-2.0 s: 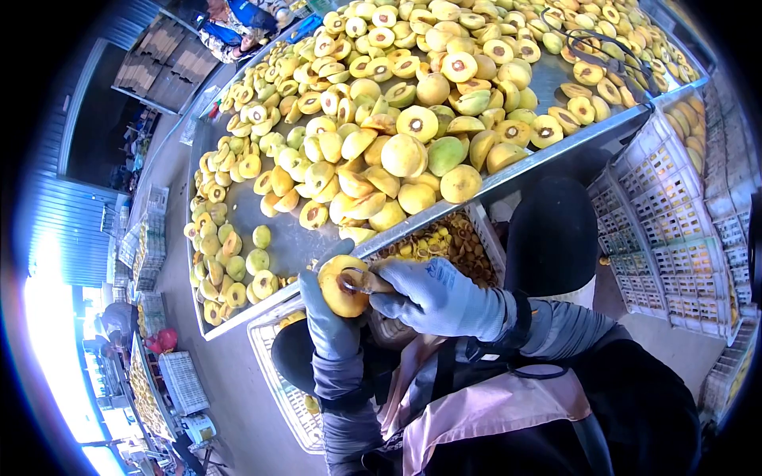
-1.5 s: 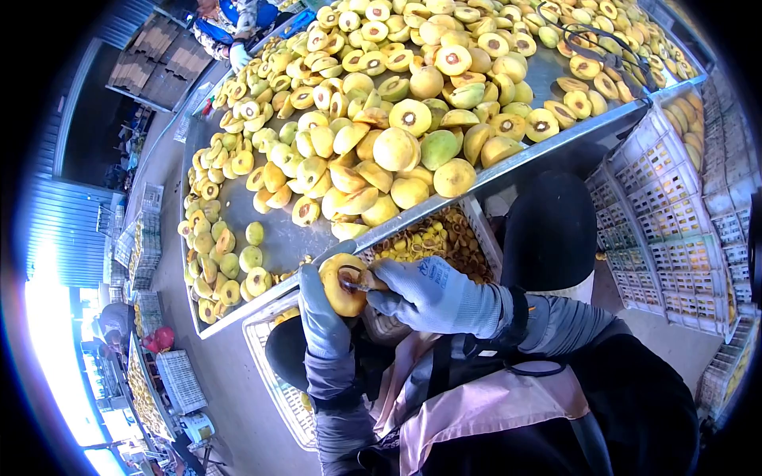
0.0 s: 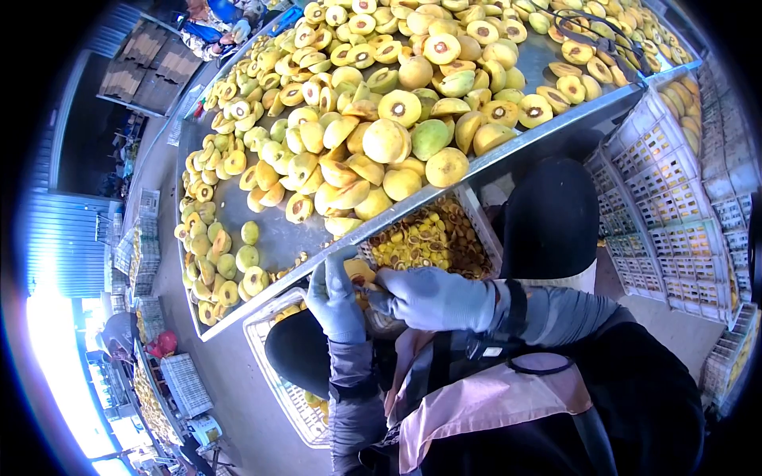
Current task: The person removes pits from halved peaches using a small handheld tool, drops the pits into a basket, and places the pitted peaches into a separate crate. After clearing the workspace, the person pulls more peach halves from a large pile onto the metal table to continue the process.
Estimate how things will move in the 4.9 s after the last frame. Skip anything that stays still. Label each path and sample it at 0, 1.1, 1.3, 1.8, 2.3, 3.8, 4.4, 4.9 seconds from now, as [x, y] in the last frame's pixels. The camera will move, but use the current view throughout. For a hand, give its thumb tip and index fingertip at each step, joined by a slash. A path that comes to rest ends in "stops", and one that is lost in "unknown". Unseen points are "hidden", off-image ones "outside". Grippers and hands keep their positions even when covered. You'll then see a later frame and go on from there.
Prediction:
small metal pitting tool: [370, 287] [403, 287] [385, 283] [345, 249] [344, 255] [369, 274] [392, 282] [395, 291]
yellow peach half: [358, 276] [262, 380] hidden hidden hidden hidden hidden hidden
yellow peach half: [299, 208] [299, 208] [299, 208] [296, 228] [319, 260] [355, 263] [270, 359] hidden
left hand: [331, 261]/[346, 252] [248, 361]/[239, 352] [257, 254]/[251, 238] [302, 232]/[296, 218] [287, 266]/[308, 231] [335, 254]/[349, 242] [240, 348]/[263, 336] [231, 233]/[222, 218]
right hand: [378, 318]/[374, 308] [415, 290]/[416, 282] [398, 296]/[397, 273] [353, 274]/[357, 250] [353, 281]/[349, 255] [374, 289]/[375, 272] [398, 293]/[401, 274] [404, 298]/[409, 290]

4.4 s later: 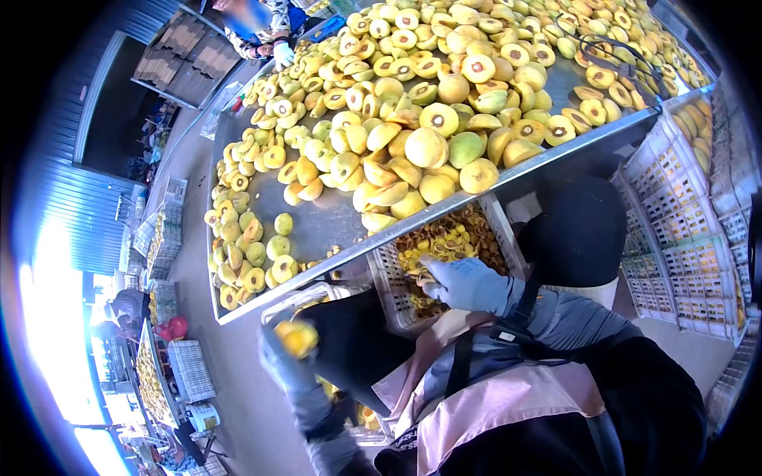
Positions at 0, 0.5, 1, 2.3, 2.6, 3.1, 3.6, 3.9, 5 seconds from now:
small metal pitting tool: [420, 278] [421, 289] [401, 275] [383, 256] [393, 262] [380, 278] [386, 267] [391, 274] [395, 278]
yellow peach half: hidden hidden hidden [365, 277] [375, 286] [358, 269] [370, 266] [372, 268] [382, 263]
yellow peach half: [288, 174] [288, 174] [298, 179] [302, 187] stops
left hand: [267, 324]/[291, 316] [268, 220]/[261, 205] [324, 194]/[322, 182] [377, 266]/[367, 247] [382, 280]/[370, 266] [353, 260]/[343, 242] [373, 256]/[353, 242] [382, 258]/[354, 243] [360, 252]/[361, 239]
right hand: [425, 289]/[430, 272] [429, 295]/[435, 288] [416, 293]/[410, 272] [379, 274]/[378, 250] [380, 281]/[380, 264] [390, 300]/[398, 282] [393, 294]/[396, 271] [396, 302]/[395, 278] [398, 306]/[390, 306]

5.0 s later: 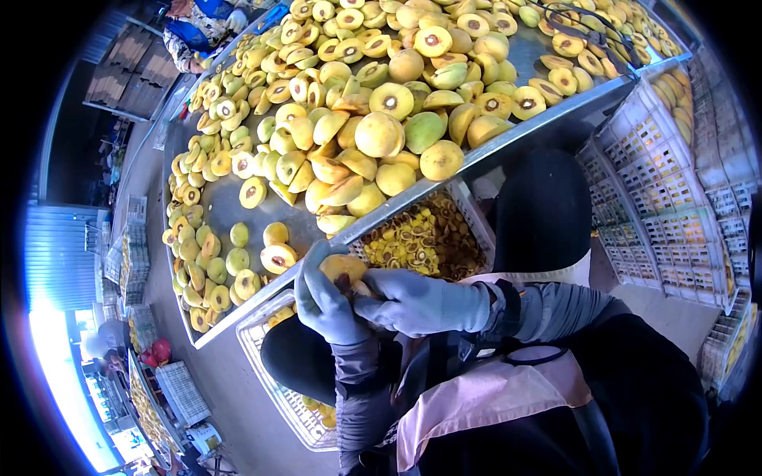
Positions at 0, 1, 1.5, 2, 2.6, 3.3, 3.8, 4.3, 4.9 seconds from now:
small metal pitting tool: [360, 289] [369, 287] [376, 292] [377, 296] [362, 304] [375, 301] [377, 314] [371, 312] [400, 281]
yellow peach half: [343, 274] [356, 273] [357, 278] [363, 284] [349, 286] [364, 289] [368, 307] [354, 312] [261, 398]
left hand: [316, 267]/[316, 249] [328, 256]/[339, 247] [338, 265]/[342, 253] [337, 267]/[348, 257] [323, 273]/[333, 265] [345, 280]/[354, 267] [351, 294]/[354, 282] [309, 294]/[351, 285] [231, 400]/[245, 378]
right hand: [367, 321]/[359, 320] [379, 311]/[381, 300] [384, 311]/[387, 286] [382, 314]/[388, 290] [370, 318]/[380, 300] [377, 314]/[385, 301] [381, 324]/[392, 320] [367, 321]/[389, 322] [399, 290]/[412, 280]

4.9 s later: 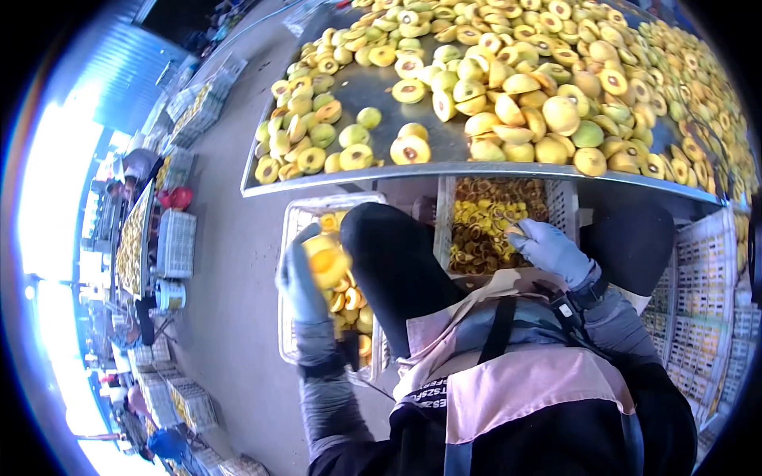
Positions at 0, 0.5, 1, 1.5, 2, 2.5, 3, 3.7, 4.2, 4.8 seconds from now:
small metal pitting tool: [514, 232] [505, 229] [513, 167] [512, 173] [507, 180] [510, 199] [507, 205] [508, 210] [510, 214] [514, 230]
yellow peach half: [410, 151] [410, 151] [436, 130] [476, 169] [492, 170] [484, 191] [496, 187] [502, 188] [503, 202] [309, 240]
left hand: [291, 243]/[317, 232] [340, 178]/[335, 157] [439, 130]/[432, 117] [453, 150]/[479, 150] [472, 157]/[473, 139] [474, 164]/[485, 167] [483, 162]/[487, 162] [492, 169]/[484, 165] [494, 181]/[498, 178] [298, 217]/[305, 215]
right hand: [513, 238]/[521, 239] [504, 236]/[513, 239] [513, 179]/[503, 175] [511, 197]/[514, 179] [506, 208]/[515, 185] [508, 221]/[518, 200] [509, 222]/[513, 216] [506, 218]/[517, 216] [509, 223]/[509, 218] [518, 238]/[523, 224]

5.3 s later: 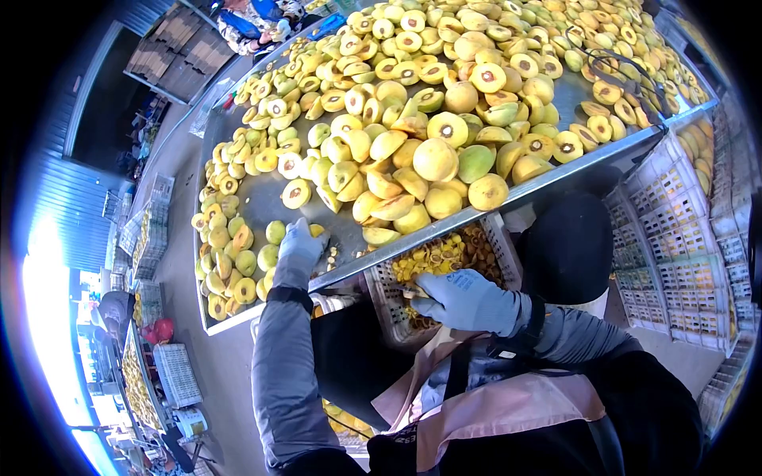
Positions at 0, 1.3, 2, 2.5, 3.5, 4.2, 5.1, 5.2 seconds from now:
small metal pitting tool: [412, 290] [405, 273] [399, 278] [407, 293] [409, 300] [414, 300] [424, 308] [419, 305]
yellow peach half: [314, 232] [369, 275] [380, 277] [388, 287] [396, 285] [400, 289] hidden hidden
left hand: [322, 236]/[304, 218] [338, 274]/[357, 249] [358, 282]/[357, 256] [361, 269]/[384, 264] [372, 278]/[386, 266] [376, 280]/[395, 273] [253, 327]/[245, 315] [253, 266]/[242, 246]
right hand: [418, 306]/[423, 286] [412, 298]/[413, 268] [408, 305]/[411, 276] [418, 315]/[412, 290] [413, 320]/[412, 309] [418, 314]/[422, 299] [438, 314]/[440, 306] [433, 314]/[435, 305]

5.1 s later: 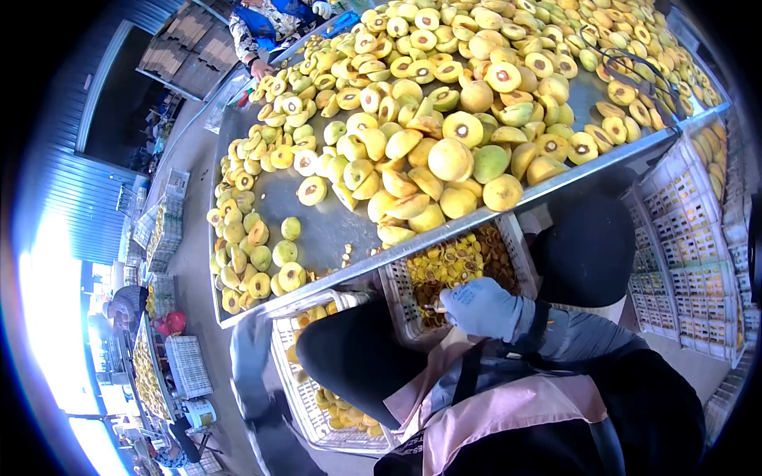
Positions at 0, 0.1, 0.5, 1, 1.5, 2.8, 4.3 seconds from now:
small metal pitting tool: [437, 307] [432, 304] [415, 284] [400, 263] [417, 267] [432, 288] [416, 278]
yellow peach half: [312, 190] [312, 190] [319, 202] [376, 260] [398, 259] [421, 274] hidden
left hand: [267, 321]/[259, 309] [268, 262]/[257, 241] [321, 200]/[311, 184] [359, 259]/[366, 241] [360, 258]/[376, 233] [403, 263]/[404, 253] [359, 270]/[357, 232]
right hand: [450, 313]/[453, 305] [446, 313]/[448, 305] [426, 301]/[423, 278] [405, 289]/[409, 264] [423, 290]/[426, 260] [431, 304]/[439, 283] [427, 299]/[428, 272]

